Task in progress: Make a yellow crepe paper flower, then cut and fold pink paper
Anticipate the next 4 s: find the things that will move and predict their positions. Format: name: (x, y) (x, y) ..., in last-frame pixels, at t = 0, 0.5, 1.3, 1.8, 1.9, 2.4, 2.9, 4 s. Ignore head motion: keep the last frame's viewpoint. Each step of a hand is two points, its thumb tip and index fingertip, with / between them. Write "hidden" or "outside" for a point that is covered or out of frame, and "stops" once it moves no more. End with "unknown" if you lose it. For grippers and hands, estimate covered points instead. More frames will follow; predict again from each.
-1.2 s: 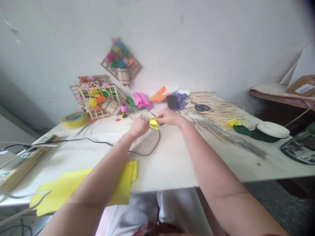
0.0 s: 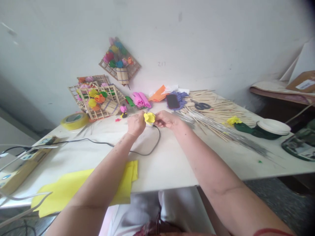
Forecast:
yellow crepe paper flower: (149, 118) (153, 125) (154, 125) (153, 124) (152, 122) (153, 120) (152, 120) (141, 118)
left hand: (144, 118)/(143, 116) (151, 126)/(149, 128) (150, 125)/(149, 128) (149, 125)/(149, 127) (148, 123)/(148, 126) (148, 122)/(146, 124) (147, 122)/(145, 124) (143, 119)/(144, 122)
right hand: (152, 122)/(155, 121) (153, 120)/(153, 121) (156, 120)/(151, 121) (154, 118)/(152, 121) (153, 117)/(152, 120) (154, 115)/(154, 117) (152, 116)/(151, 117) (146, 114)/(147, 115)

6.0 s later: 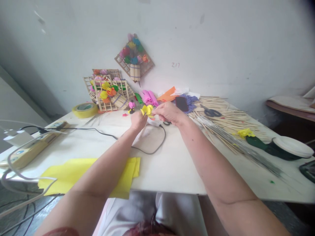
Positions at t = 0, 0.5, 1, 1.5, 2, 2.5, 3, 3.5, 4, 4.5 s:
yellow crepe paper flower: (147, 110) (147, 110) (149, 112) (149, 114) (151, 114) (151, 117) (152, 117) (154, 119) (155, 119) (153, 117)
right hand: (153, 113)/(153, 117) (152, 114)/(151, 117) (154, 116)/(155, 119) (157, 115)/(158, 121) (157, 111)/(155, 115) (156, 113)/(155, 115) (157, 114)/(155, 117) (157, 114)/(156, 119) (158, 116)/(160, 121) (157, 114)/(159, 119)

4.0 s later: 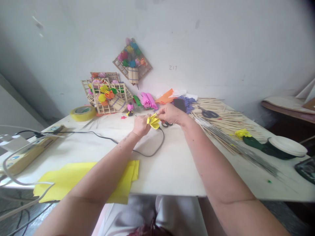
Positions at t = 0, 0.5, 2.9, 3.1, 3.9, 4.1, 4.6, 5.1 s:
yellow crepe paper flower: (153, 121) (151, 119) (146, 112) (146, 113) (147, 113) stops
right hand: (156, 118)/(159, 123) (155, 117)/(157, 122) (151, 113)/(154, 118) (150, 115)/(153, 120) (150, 116)/(151, 119) (151, 115)/(153, 119) stops

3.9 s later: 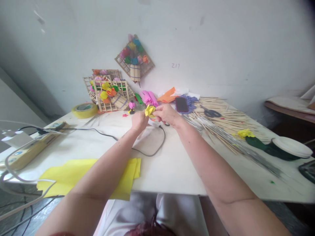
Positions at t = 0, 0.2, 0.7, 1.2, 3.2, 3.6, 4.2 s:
right hand: (153, 114)/(154, 117) (154, 113)/(155, 117) (155, 114)/(158, 115) (156, 113)/(158, 117) (155, 108)/(157, 112) (152, 113)/(154, 113) (156, 109)/(154, 109)

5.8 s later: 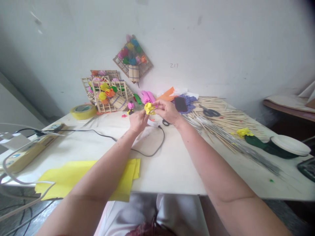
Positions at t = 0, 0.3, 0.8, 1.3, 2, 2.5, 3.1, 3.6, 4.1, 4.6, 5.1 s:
yellow crepe paper flower: (149, 108) (149, 109) (151, 111) (150, 109) (152, 111) (155, 111) (156, 113) (157, 114) (159, 114) (161, 115) (157, 114)
left hand: (148, 113)/(145, 116) (147, 114)/(145, 116) (149, 116)/(147, 120) (149, 114)/(148, 115) (152, 116)/(150, 123) (154, 118)/(150, 123) (155, 119)/(150, 124) (156, 120)/(150, 125) (158, 122)/(151, 125) (159, 123)/(151, 127) (156, 119)/(152, 125)

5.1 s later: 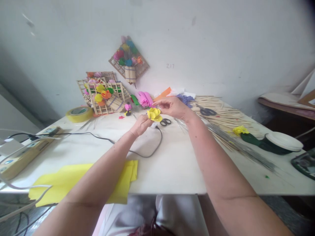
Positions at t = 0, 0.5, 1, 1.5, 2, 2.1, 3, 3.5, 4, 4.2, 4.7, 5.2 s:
yellow crepe paper flower: (154, 115) (149, 111) (149, 112) (148, 114) (149, 119) (150, 119) (150, 118) (150, 117) (151, 115) stops
left hand: (153, 120)/(149, 125) (148, 117)/(148, 122) (148, 116)/(147, 121) (147, 117)/(148, 119) (145, 117)/(148, 120) (145, 117)/(148, 119) (148, 118)/(150, 120) (149, 118)/(151, 120) (150, 118)/(151, 120) (150, 118)/(151, 121) (152, 120)/(151, 123) (153, 119)/(152, 122)
right hand: (157, 110)/(153, 108) (156, 107)/(157, 109) (154, 110)/(154, 111) (153, 113)/(153, 113) (155, 116)/(151, 116) (156, 115)/(152, 115) (156, 117)/(152, 117) (156, 114)/(153, 117) (156, 111)/(153, 113) stops

